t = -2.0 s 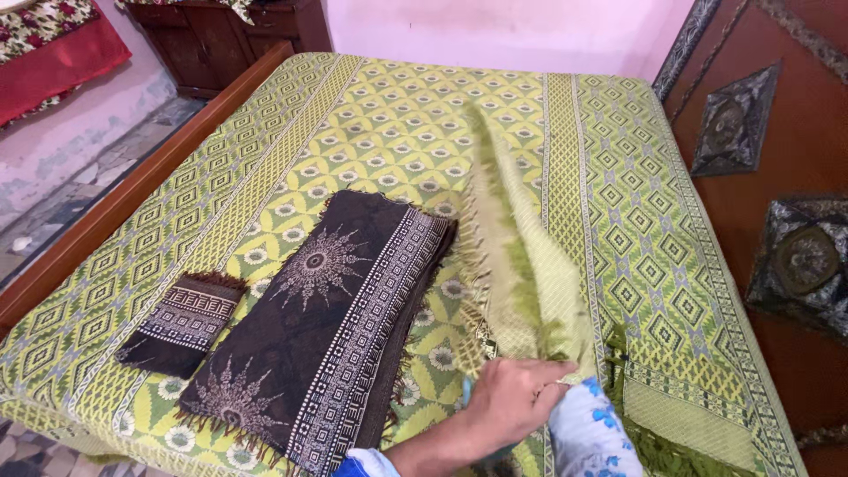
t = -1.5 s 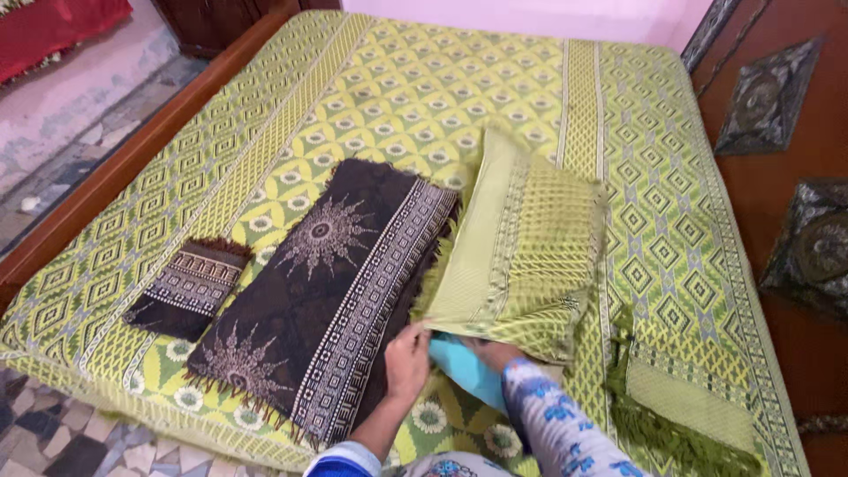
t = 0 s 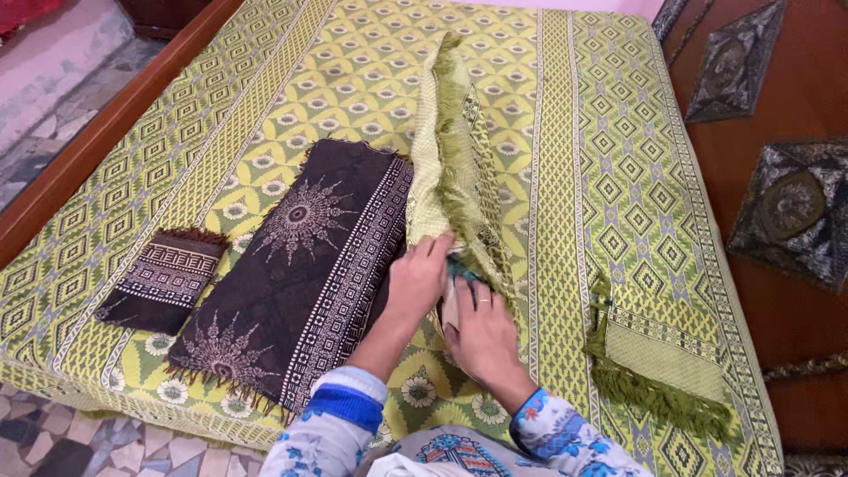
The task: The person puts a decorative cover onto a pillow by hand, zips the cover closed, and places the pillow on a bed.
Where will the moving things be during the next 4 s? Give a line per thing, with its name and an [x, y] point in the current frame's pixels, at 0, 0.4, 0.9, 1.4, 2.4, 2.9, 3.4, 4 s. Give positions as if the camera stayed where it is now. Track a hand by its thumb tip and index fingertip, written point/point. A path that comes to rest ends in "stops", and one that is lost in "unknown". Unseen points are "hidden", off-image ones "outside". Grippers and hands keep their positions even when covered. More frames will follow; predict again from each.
green patterned fringed pillow cover: [457, 179] [502, 227] [466, 237] [411, 258] [449, 95] [474, 39] [474, 97] [458, 231]
light blue pillow: [458, 281] hidden hidden hidden [448, 135] hidden hidden hidden
left hand: [446, 261]/[453, 239] [520, 345]/[535, 343] [417, 333]/[426, 314] [332, 384]/[307, 353] [304, 112]/[338, 114] outside outside [342, 319]/[347, 323]
right hand: [451, 324]/[465, 277] [505, 332]/[510, 330] [445, 336]/[455, 314] [460, 389]/[470, 337] [617, 61]/[614, 60] outside outside [511, 359]/[516, 364]

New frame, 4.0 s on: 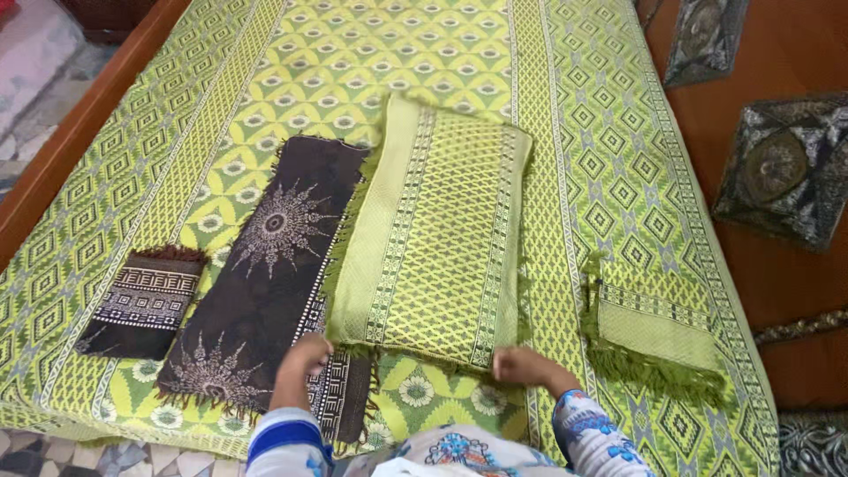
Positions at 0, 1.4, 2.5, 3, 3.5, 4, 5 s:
green patterned fringed pillow cover: [435, 236] [453, 227] [497, 244] [500, 247] [510, 259] [507, 257] [542, 251]
left hand: [325, 335]/[330, 338] [408, 262]/[400, 268] [492, 337]/[489, 304] [452, 380]/[463, 357] [467, 388]/[463, 384] [455, 404]/[443, 342] [556, 383]/[552, 340]
right hand: [496, 361]/[501, 365] [495, 227]/[533, 215] [531, 313]/[550, 296] [555, 368]/[543, 354] [564, 404]/[559, 397] [558, 371]/[591, 344] [476, 316]/[484, 278]

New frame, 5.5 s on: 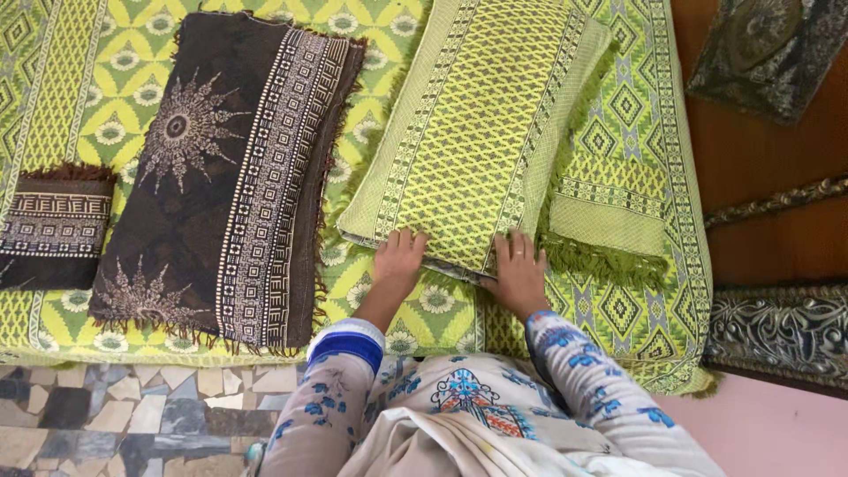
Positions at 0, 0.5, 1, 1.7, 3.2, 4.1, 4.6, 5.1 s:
green patterned fringed pillow cover: [480, 133] [470, 134] [457, 149] [452, 147] [462, 134] [415, 108] stops
light blue pillow: hidden [467, 274] hidden hidden [384, 236] [310, 135] [350, 186] [384, 230]
left hand: [408, 268]/[419, 239] [399, 250]/[413, 221] [380, 252]/[387, 244] [352, 261]/[347, 240] [376, 244]/[373, 242] [354, 176]/[344, 161] [343, 175]/[338, 171] [330, 178]/[328, 175]
right hand: [482, 277]/[498, 234] [519, 264]/[508, 235] [499, 298]/[489, 276] [417, 281]/[425, 267] [380, 233]/[371, 221] [349, 147]/[334, 131] [355, 162]/[337, 149] [343, 169]/[332, 160]

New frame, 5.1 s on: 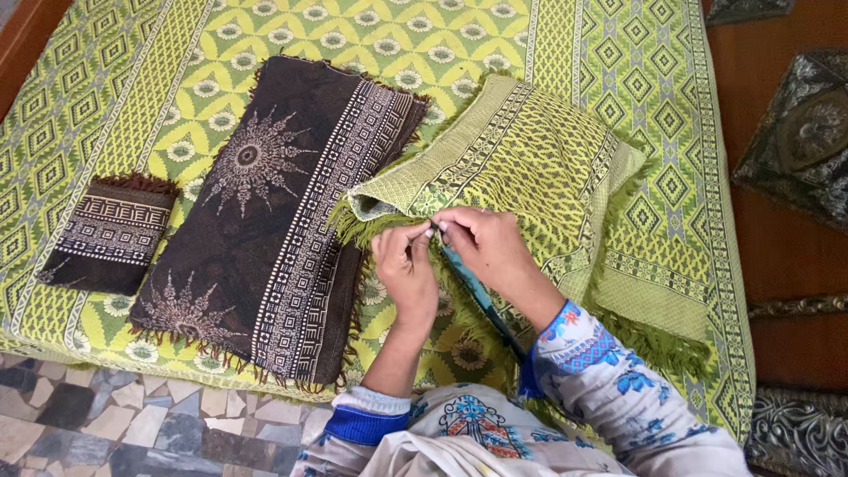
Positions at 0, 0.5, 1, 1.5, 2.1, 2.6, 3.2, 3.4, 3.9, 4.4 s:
green patterned fringed pillow cover: [519, 186] [523, 183] [526, 182] [524, 180] [524, 180] [526, 179] [525, 177] [523, 180] [506, 188] [454, 185]
light blue pillow: [473, 289] [489, 313] [486, 312] [483, 312] hidden hidden [466, 299] [469, 301] [422, 263] [343, 208]
left hand: [428, 231]/[428, 228] [434, 236]/[434, 226] [427, 237]/[425, 230] [426, 240]/[418, 231] [429, 250]/[417, 242] [431, 260]/[413, 242] [428, 256]/[403, 247] [432, 254]/[407, 241] [393, 215]/[386, 203] [314, 163]/[306, 158]
right hand: [447, 227]/[438, 216] [443, 240]/[444, 225] [440, 247]/[444, 231] [446, 245]/[439, 231] [440, 259]/[437, 243] [439, 274]/[435, 253] [442, 253]/[436, 245] [450, 244]/[445, 231] [438, 267]/[444, 237] [395, 306]/[412, 263]

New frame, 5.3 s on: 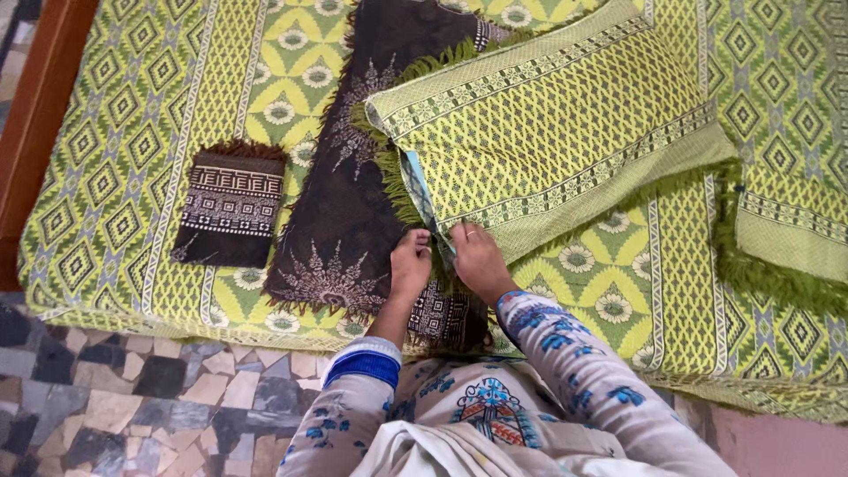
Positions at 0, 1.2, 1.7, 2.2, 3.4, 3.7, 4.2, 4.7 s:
right hand: [459, 249]/[458, 235] [445, 244]/[444, 237] [444, 250]/[442, 243] [444, 241]/[446, 239] [437, 250]/[441, 247] [442, 247]/[446, 243] [437, 246]/[441, 240] [440, 240]/[442, 237]

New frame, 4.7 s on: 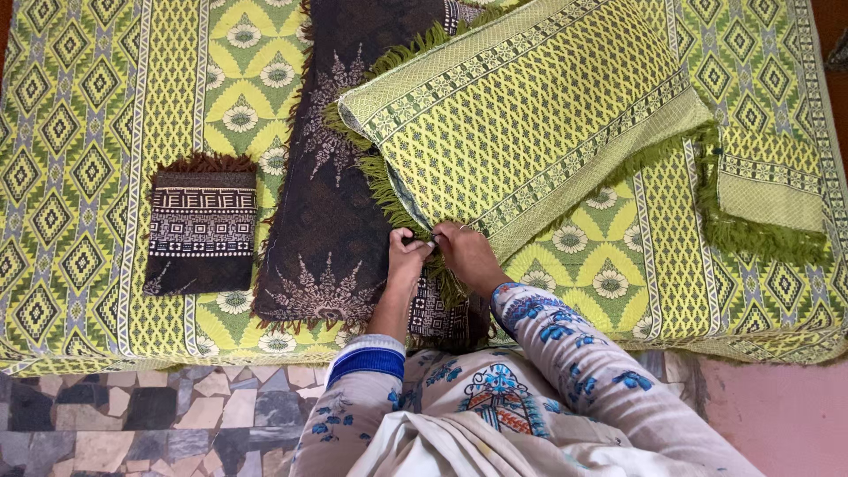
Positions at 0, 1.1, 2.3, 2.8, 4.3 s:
green patterned fringed pillow cover: [523, 122] [529, 123] [643, 186] [831, 135] [677, 178]
left hand: [429, 247]/[412, 233] [425, 241]/[410, 232] [531, 86]/[508, 72] outside [629, 132]/[596, 76]
right hand: [437, 238]/[439, 234] [442, 241]/[444, 230] outside outside [765, 154]/[800, 129]

